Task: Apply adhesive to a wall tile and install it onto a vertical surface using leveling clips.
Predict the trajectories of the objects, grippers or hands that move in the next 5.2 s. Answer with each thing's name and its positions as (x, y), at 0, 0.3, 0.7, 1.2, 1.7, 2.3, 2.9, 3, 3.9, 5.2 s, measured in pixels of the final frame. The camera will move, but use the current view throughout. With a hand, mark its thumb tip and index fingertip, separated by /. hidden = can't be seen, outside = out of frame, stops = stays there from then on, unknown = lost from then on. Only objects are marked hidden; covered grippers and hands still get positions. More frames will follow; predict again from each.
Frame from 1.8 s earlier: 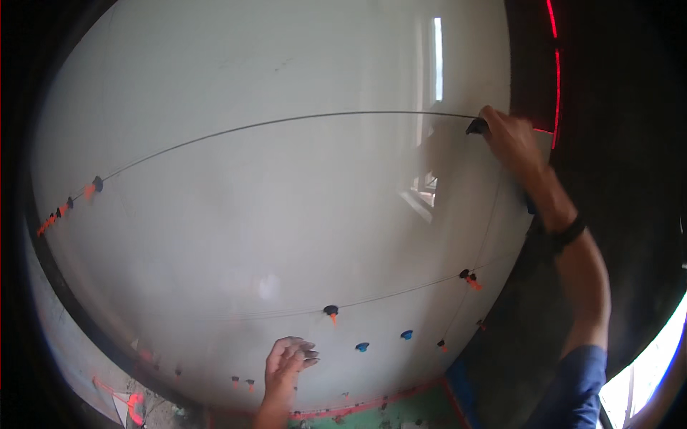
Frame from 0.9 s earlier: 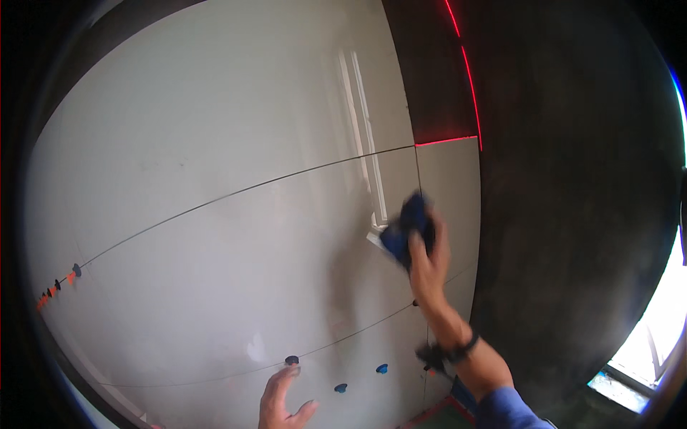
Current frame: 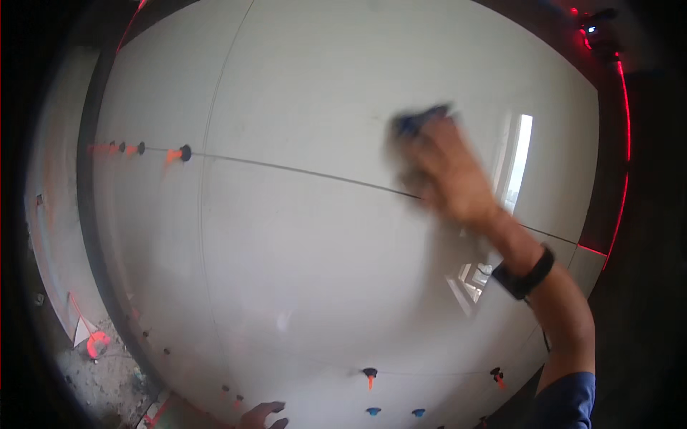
blue wiping cloth: (419, 121) (466, 48) (279, 200) (253, 254) outside outside outside outside outside hidden
left hand: (290, 420)/(280, 404) (267, 428)/(264, 413) outside/(218, 418) outside/(206, 422) outside outside outside outside outside (229, 214)/(232, 180)
right hand: (446, 165)/(441, 127) (453, 91)/(448, 59) (294, 213)/(277, 197) (256, 274)/(235, 261) outside outside outside outside outside (255, 162)/(261, 161)

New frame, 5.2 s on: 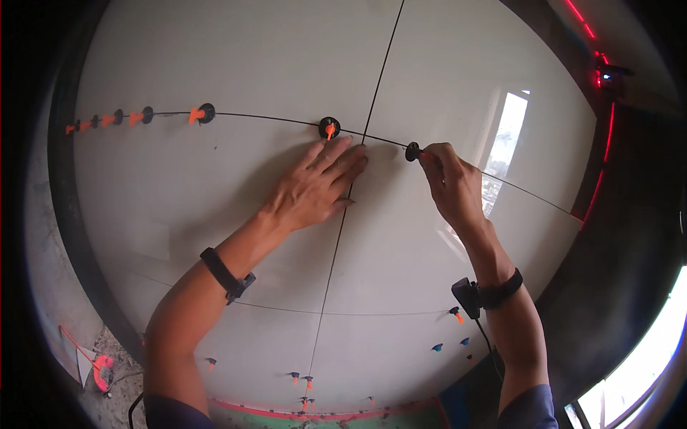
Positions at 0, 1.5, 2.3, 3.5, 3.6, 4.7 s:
orange and black leveling clip: (415, 152) (406, 154) hidden (385, 147) (384, 148) (367, 147)
left hand: (344, 201)/(358, 165) (401, 147)/(394, 145) (405, 149)/(400, 151) (396, 151)/(391, 146) (396, 150)/(392, 145) (396, 149)/(388, 141)
right hand: (425, 156)/(432, 157) (406, 162)/(413, 133) (397, 170)/(403, 164) (396, 155)/(402, 145) (395, 155)/(403, 145) (388, 153)/(395, 149)

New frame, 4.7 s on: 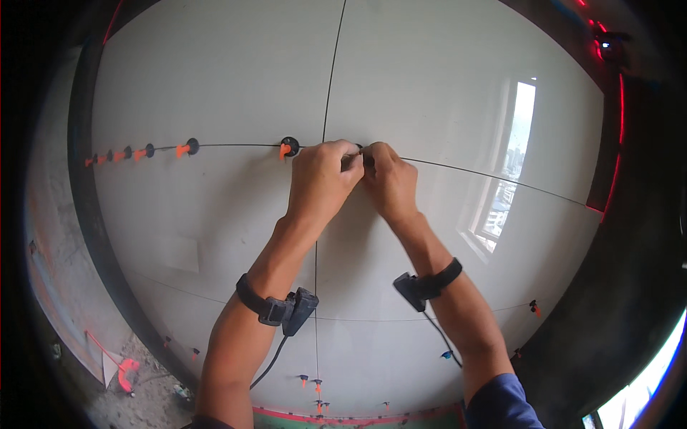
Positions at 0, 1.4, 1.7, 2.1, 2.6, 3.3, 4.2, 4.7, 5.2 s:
orange and black leveling clip: (362, 156) (348, 145) (368, 145) (379, 147) (391, 149) (346, 147) hidden hidden hidden
left hand: (358, 158)/(352, 152) (351, 157)/(337, 175) (357, 158)/(341, 173) (364, 160)/(349, 174) (372, 154)/(361, 166) (297, 399)/(291, 397) outside outside outside
right hand: (359, 162)/(365, 157) (362, 153)/(365, 146) (364, 158)/(357, 140) (370, 161)/(368, 138) (370, 158)/(390, 143) outside outside (368, 426)/(366, 423) outside

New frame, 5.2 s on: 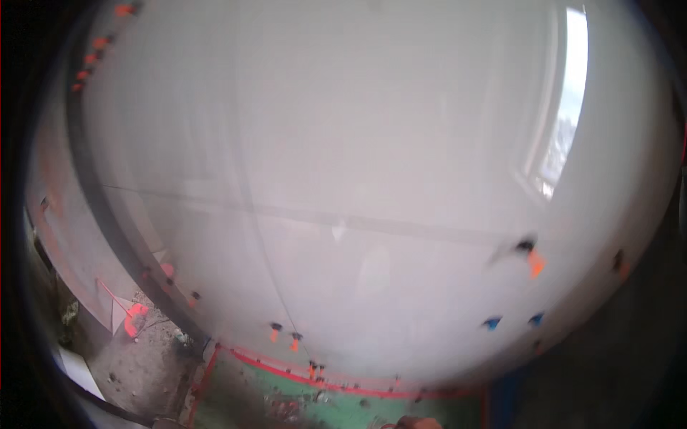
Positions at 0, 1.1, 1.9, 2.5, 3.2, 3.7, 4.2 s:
red hook wrench: hidden outside outside outside outside outside (470, 140)
right hand: (402, 427)/(401, 419) outside outside outside outside outside (493, 151)/(491, 161)

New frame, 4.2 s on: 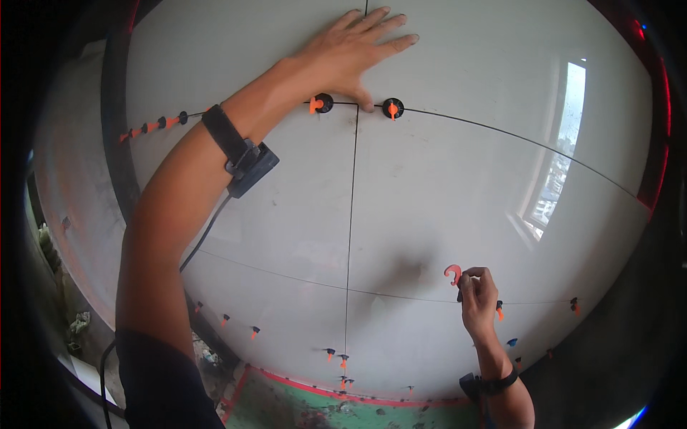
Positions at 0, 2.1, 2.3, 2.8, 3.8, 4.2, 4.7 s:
red hook wrench: (456, 279) (514, 241) (454, 315) (451, 392) outside outside outside
left hand: (366, 93)/(416, 37) (449, 119)/(475, 50) (489, 126)/(528, 75) (578, 151)/(605, 118) (474, 392)/(470, 388) outside outside
right hand: (466, 276)/(465, 278) (509, 237)/(497, 249) (449, 323)/(457, 330) (450, 393)/(450, 402) outside outside outside

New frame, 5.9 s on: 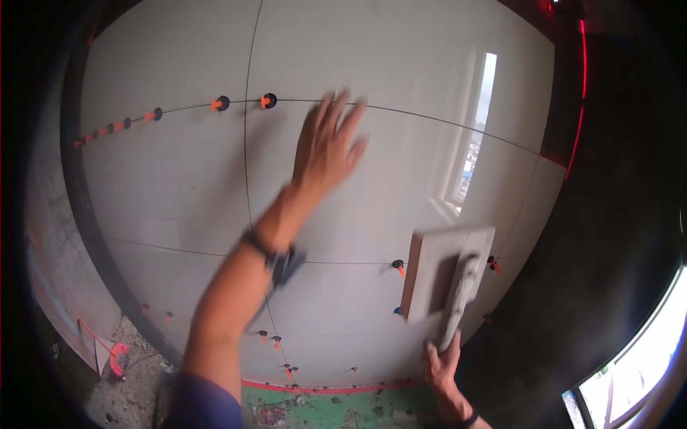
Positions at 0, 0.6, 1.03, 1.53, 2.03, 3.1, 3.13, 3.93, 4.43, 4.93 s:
square tile beater with handle: (452, 277) (433, 84) (433, 89) (441, 88) (427, 87) (395, 34) (383, 38) (357, 7) (338, 35) (344, 21)
left hand: (357, 150)/(356, 114) (359, 103)/(351, 65) (360, 102)/(350, 63) (366, 101)/(357, 62) (358, 102)/(348, 64) (317, 140)/(296, 102) (319, 139)/(298, 101) (314, 141)/(299, 106) (256, 62)/(248, 25) (263, 85)/(269, 32)
right hand: (425, 343)/(436, 333) (428, 134)/(429, 143) (431, 138)/(431, 147) (433, 139)/(436, 147) (423, 137)/(426, 148) (391, 117)/(395, 126) (388, 114)/(393, 121) (359, 76)/(366, 86) (351, 79)/(363, 92) (352, 61)/(363, 75)

